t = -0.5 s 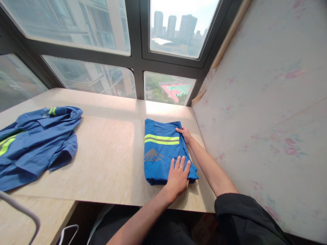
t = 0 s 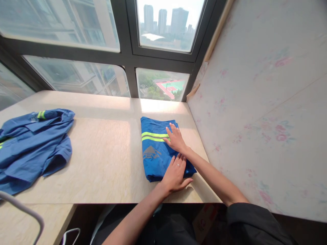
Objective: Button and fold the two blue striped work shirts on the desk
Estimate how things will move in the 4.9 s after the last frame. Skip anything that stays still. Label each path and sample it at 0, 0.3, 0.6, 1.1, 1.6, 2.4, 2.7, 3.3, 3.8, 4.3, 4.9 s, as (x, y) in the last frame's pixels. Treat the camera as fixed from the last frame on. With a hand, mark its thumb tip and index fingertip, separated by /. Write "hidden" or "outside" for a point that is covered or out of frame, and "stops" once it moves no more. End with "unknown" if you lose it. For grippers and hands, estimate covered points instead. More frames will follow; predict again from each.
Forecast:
bright blue work shirt with yellow stripes and CEVA logo: (163, 149) (164, 149) (164, 148) (163, 151) (162, 158) (164, 161) (164, 161) (165, 162) (165, 162) stops
left hand: (192, 180)/(188, 159) (159, 181)/(159, 175) (150, 172)/(143, 156) (136, 182)/(144, 164) (140, 145)/(142, 147) (151, 133)/(147, 134) (151, 132)/(147, 133) (139, 183)/(134, 171) (134, 196)/(135, 191) (134, 195)/(135, 182) (148, 182)/(149, 174)
right hand: (166, 137)/(167, 127) (165, 138)/(170, 130) (166, 139)/(170, 131) (167, 141)/(171, 133) (167, 147)/(170, 138) (170, 148)/(174, 140) (172, 149)/(175, 140) (164, 137)/(168, 130) (170, 136)/(174, 131) stops

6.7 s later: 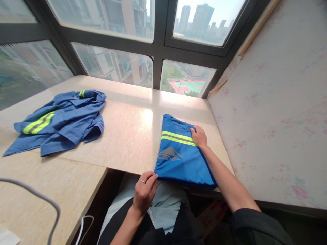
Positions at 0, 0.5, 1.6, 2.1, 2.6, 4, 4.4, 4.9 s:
bright blue work shirt with yellow stripes and CEVA logo: (183, 151) (182, 152) (183, 151) (183, 151) (183, 151) (182, 148) (183, 150) (193, 148)
left hand: (155, 179)/(160, 177) (154, 172)/(153, 167) (173, 153)/(171, 152) (169, 137)/(167, 142) (168, 128)/(167, 136) (183, 159)/(179, 143) (175, 166)/(174, 148) (186, 162)/(185, 146)
right hand: (191, 128)/(192, 126) (192, 128)/(192, 127) (194, 128)/(196, 123) (194, 128)/(194, 123) (193, 128)/(193, 123) (189, 130)/(191, 124) (181, 154)/(183, 144) (203, 157)/(203, 147)

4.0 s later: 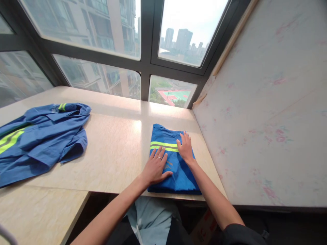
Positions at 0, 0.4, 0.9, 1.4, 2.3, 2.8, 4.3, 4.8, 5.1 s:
bright blue work shirt with yellow stripes and CEVA logo: (172, 160) (173, 161) (184, 158) (190, 154) (194, 155) stops
purplish-blue short-sleeved work shirt with yellow stripes: (42, 140) (42, 140) (42, 140) (42, 140) (42, 140) (3, 144) (132, 147) stops
left hand: (173, 172)/(169, 155) (165, 180)/(163, 161) (176, 174)/(175, 157) (186, 168)/(183, 155) (129, 155)/(132, 150) (51, 151)/(34, 143) (115, 170)/(116, 167) (120, 167)/(121, 167) (120, 166)/(119, 167)
right hand: (178, 141)/(179, 135) (171, 166)/(172, 155) (192, 167)/(191, 156) (200, 160)/(197, 152) (161, 177)/(157, 167) (137, 168)/(134, 167) unknown

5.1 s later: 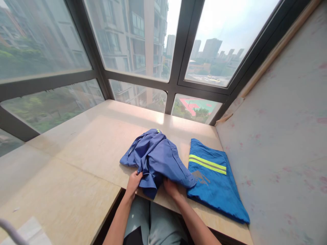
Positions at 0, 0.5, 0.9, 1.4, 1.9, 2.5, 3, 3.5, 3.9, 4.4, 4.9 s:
purplish-blue short-sleeved work shirt with yellow stripes: (157, 160) (150, 169) (151, 171) (143, 172) (146, 178) (140, 180) (146, 157) (152, 146) (154, 159) (150, 162) (146, 172)
left hand: (145, 171)/(144, 173) (145, 178)/(145, 171) (139, 173)/(144, 173) (94, 170)/(102, 164) (89, 177)/(78, 177) (147, 149)/(146, 146) (102, 105)/(106, 111) unknown
right hand: (156, 178)/(154, 176) (156, 173)/(155, 164) (159, 170)/(158, 168) (195, 165)/(194, 166) (165, 154)/(166, 150) (171, 169)/(172, 168) (199, 136)/(204, 134) (212, 160)/(215, 157) (187, 175)/(181, 166) (184, 164)/(179, 162) (184, 144)/(185, 150)

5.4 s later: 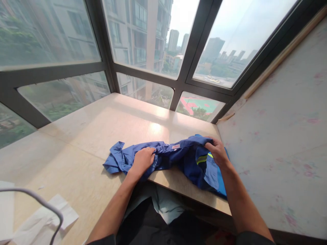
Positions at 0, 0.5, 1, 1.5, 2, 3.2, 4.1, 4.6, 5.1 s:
purplish-blue short-sleeved work shirt with yellow stripes: (166, 158) (172, 151) (178, 138) (162, 156) (160, 156) (158, 146) (157, 150) (152, 152) (152, 153)
left hand: (154, 155)/(156, 151) (127, 134)/(125, 140) (115, 55)/(118, 54) (161, 124)/(160, 122) (144, 140)/(137, 135) unknown
right hand: (205, 145)/(202, 143) (216, 141)/(215, 139) (244, 81)/(242, 85) (180, 126)/(181, 122) (178, 145)/(183, 139) (179, 130)/(179, 126) (174, 152)/(173, 152) (155, 159)/(153, 153) (160, 160)/(158, 153)

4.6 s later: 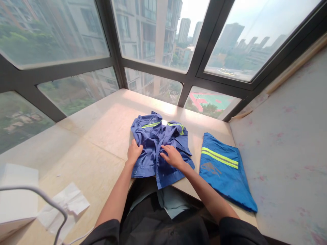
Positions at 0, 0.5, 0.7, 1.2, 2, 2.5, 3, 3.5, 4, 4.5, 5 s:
purplish-blue short-sleeved work shirt with yellow stripes: (158, 148) (158, 150) (159, 149) (152, 156) (155, 154) (158, 154) (160, 154) (160, 156) stops
left hand: (141, 144)/(137, 141) (130, 155)/(121, 150) (136, 157)/(130, 149) (115, 160)/(110, 152) (161, 157)/(158, 146) (157, 153)/(157, 153) (155, 152)/(155, 156) (142, 126)/(139, 123) (140, 120)/(139, 119) unknown
right hand: (160, 156)/(159, 149) (166, 157)/(164, 149) (177, 144)/(178, 136) (194, 138)/(193, 138) (201, 133)/(198, 130) (206, 132)/(204, 131) unknown

